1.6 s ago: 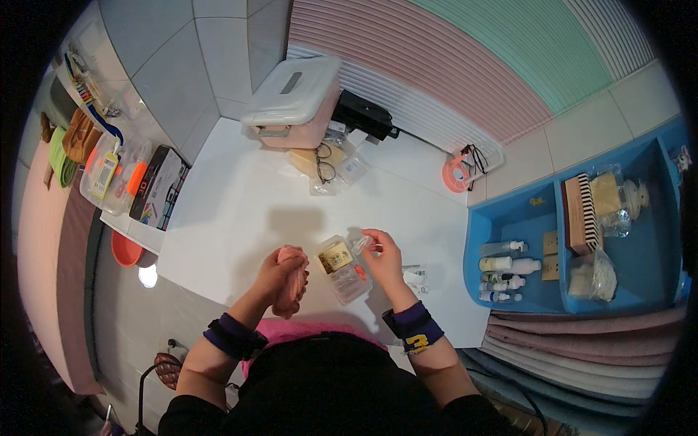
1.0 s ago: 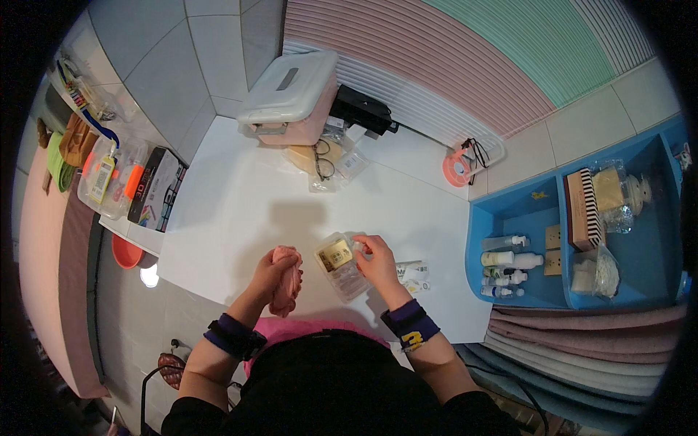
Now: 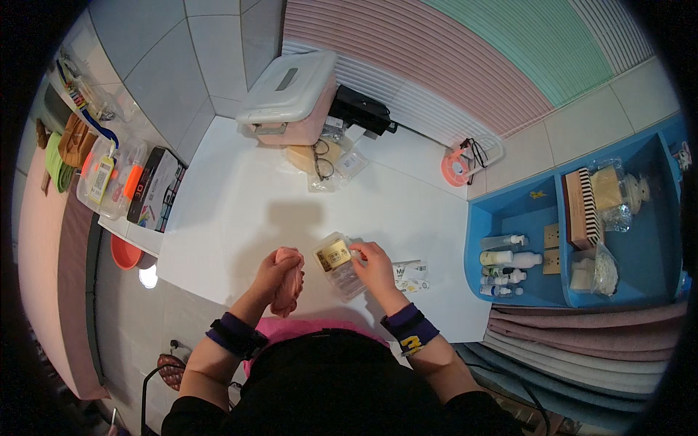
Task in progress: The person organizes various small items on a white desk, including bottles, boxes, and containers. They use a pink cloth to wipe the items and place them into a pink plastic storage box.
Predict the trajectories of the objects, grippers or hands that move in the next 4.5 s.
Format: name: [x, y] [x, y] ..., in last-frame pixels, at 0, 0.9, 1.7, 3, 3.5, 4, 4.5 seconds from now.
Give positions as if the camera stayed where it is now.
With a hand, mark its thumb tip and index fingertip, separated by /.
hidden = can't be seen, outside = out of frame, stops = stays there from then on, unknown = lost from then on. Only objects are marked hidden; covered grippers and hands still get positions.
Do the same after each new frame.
clear plastic case with yellow label: [341, 267] [341, 266] [339, 264] [334, 262] [461, 253] [629, 238] [618, 227]
pink cloth: [287, 284] [290, 284] [296, 275] [294, 285] [296, 269] stops
left hand: [296, 257]/[297, 252] [301, 260]/[300, 256] [321, 259]/[306, 249] [317, 249]/[315, 240] [430, 261]/[438, 231] [631, 249]/[627, 215] [624, 241]/[614, 209]
right hand: [356, 257]/[354, 245] [356, 256]/[357, 252] [355, 262]/[355, 254] [343, 290]/[344, 285] [481, 286]/[475, 274] [639, 235]/[617, 249] [633, 213]/[613, 234]

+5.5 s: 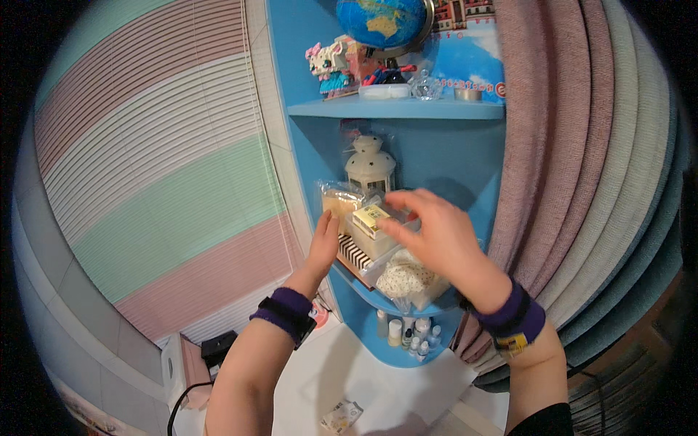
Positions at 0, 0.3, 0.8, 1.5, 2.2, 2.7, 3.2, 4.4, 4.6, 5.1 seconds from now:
white printed packet: [341, 416] [341, 416] [341, 418] [345, 411] [356, 326] [370, 312] stops
pink plastic storage box: [192, 371] [192, 371] [192, 371] [192, 371] [192, 371] [192, 371] [192, 371] [190, 391] [187, 392] [199, 413]
translucent lid with grey handle: [172, 374] [172, 374] [172, 374] [172, 374] [172, 374] [172, 374] [172, 374] [177, 373] [174, 373] [181, 385]
left hand: [330, 217]/[326, 213] [309, 245]/[310, 237] [298, 433]/[297, 427] [332, 420]/[324, 414] [347, 341]/[341, 335] [357, 338]/[354, 330] outside [176, 400]/[180, 400] [175, 400]/[177, 399] [190, 424]/[182, 416]
right hand: [383, 227]/[395, 203] [364, 366]/[361, 347] [355, 419]/[354, 400] [362, 411]/[363, 404] [366, 345]/[380, 333] [369, 348]/[375, 340] [327, 406]/[324, 401] [195, 379]/[199, 365] [192, 378]/[196, 365] [223, 393]/[222, 375]

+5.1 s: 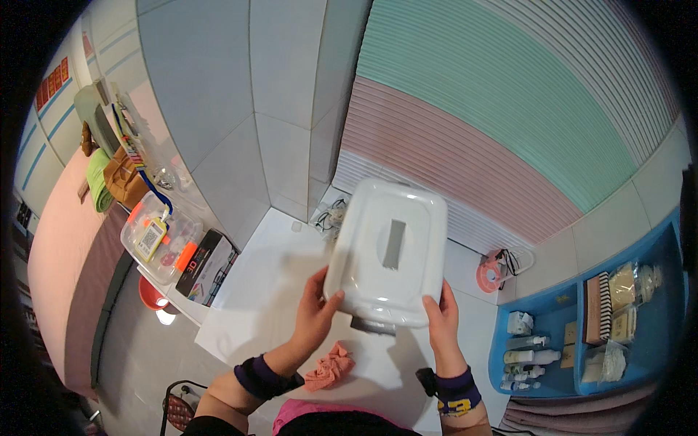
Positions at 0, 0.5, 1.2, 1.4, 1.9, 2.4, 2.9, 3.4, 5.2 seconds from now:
pink cloth: [330, 367] [330, 367] [330, 367] [330, 367] [330, 367] [330, 367] [330, 367] [336, 359] [393, 370]
pink plastic storage box: [381, 300] [416, 370] [403, 388] [408, 381] [408, 381] [408, 381] [408, 381] [408, 381] [416, 395]
translucent lid with grey handle: [390, 251] [416, 348] [396, 371] [401, 368] [475, 354] [461, 362] [451, 355] [467, 367] [467, 367]
left hand: [342, 294]/[331, 269] [373, 394]/[369, 371] [377, 419]/[358, 398] [376, 421]/[357, 398] [447, 395]/[442, 369] [453, 404]/[456, 391] [395, 392]/[403, 383] [326, 374]/[329, 358] [380, 379]/[409, 367]
right hand: [426, 298]/[436, 276] [440, 377]/[446, 357] [425, 390]/[429, 369] [428, 391]/[436, 369] [482, 383]/[486, 369] [462, 387]/[470, 378] [461, 387]/[470, 380] [464, 386]/[475, 373] [387, 368]/[398, 347]

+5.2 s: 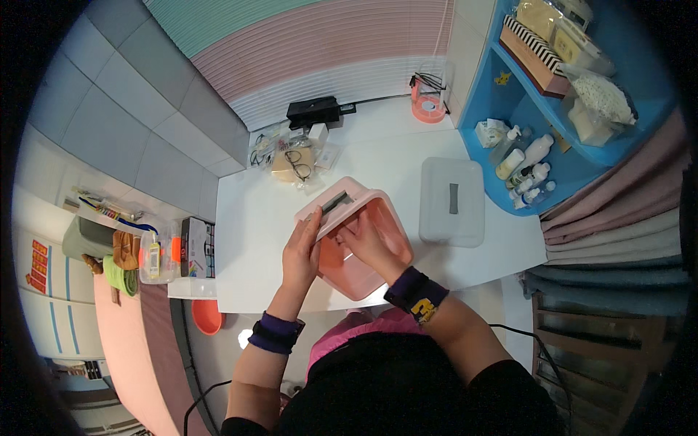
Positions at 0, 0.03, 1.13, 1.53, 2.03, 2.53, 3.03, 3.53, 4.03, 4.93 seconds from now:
pink cloth: [347, 231] [347, 232] [345, 261] [347, 237] [359, 239] [342, 262] [361, 269] [355, 249] [380, 235] [366, 268]
pink plastic storage box: [354, 237] [355, 237] [368, 236] [370, 236] [368, 237] [368, 235] [368, 235] [366, 234] [360, 232] [350, 231]
left hand: [316, 238]/[319, 207] [316, 240]/[320, 211] [327, 250]/[329, 224] [331, 249]/[332, 224] [328, 251]/[328, 225] [332, 253]/[329, 227] [337, 253]/[332, 229] [330, 244]/[322, 220] [326, 241]/[317, 217] [344, 278]/[323, 260]
right hand: [335, 230]/[341, 208] [331, 235]/[336, 213] [348, 268]/[341, 262] [331, 224]/[328, 211] [363, 249]/[361, 246] [334, 261]/[320, 245] [366, 285]/[361, 272] [365, 263]/[361, 255] [391, 259]/[375, 246] [380, 280]/[365, 271]

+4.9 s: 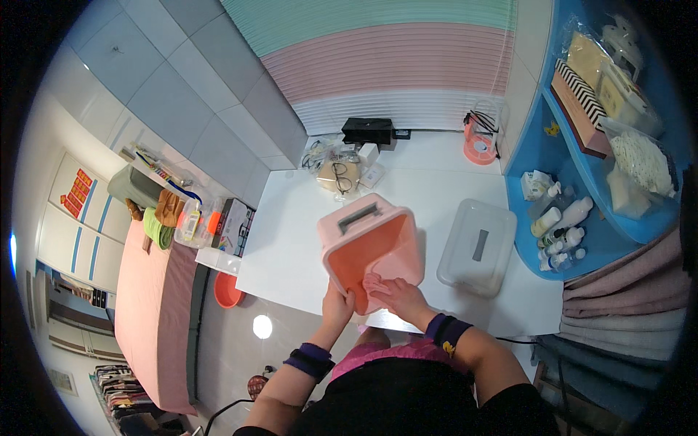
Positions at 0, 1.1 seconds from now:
pink cloth: [376, 289] [351, 309]
left hand: [352, 291]/[338, 270] [353, 267]/[348, 246]
right hand: [386, 304]/[374, 292] [348, 314]/[349, 305]

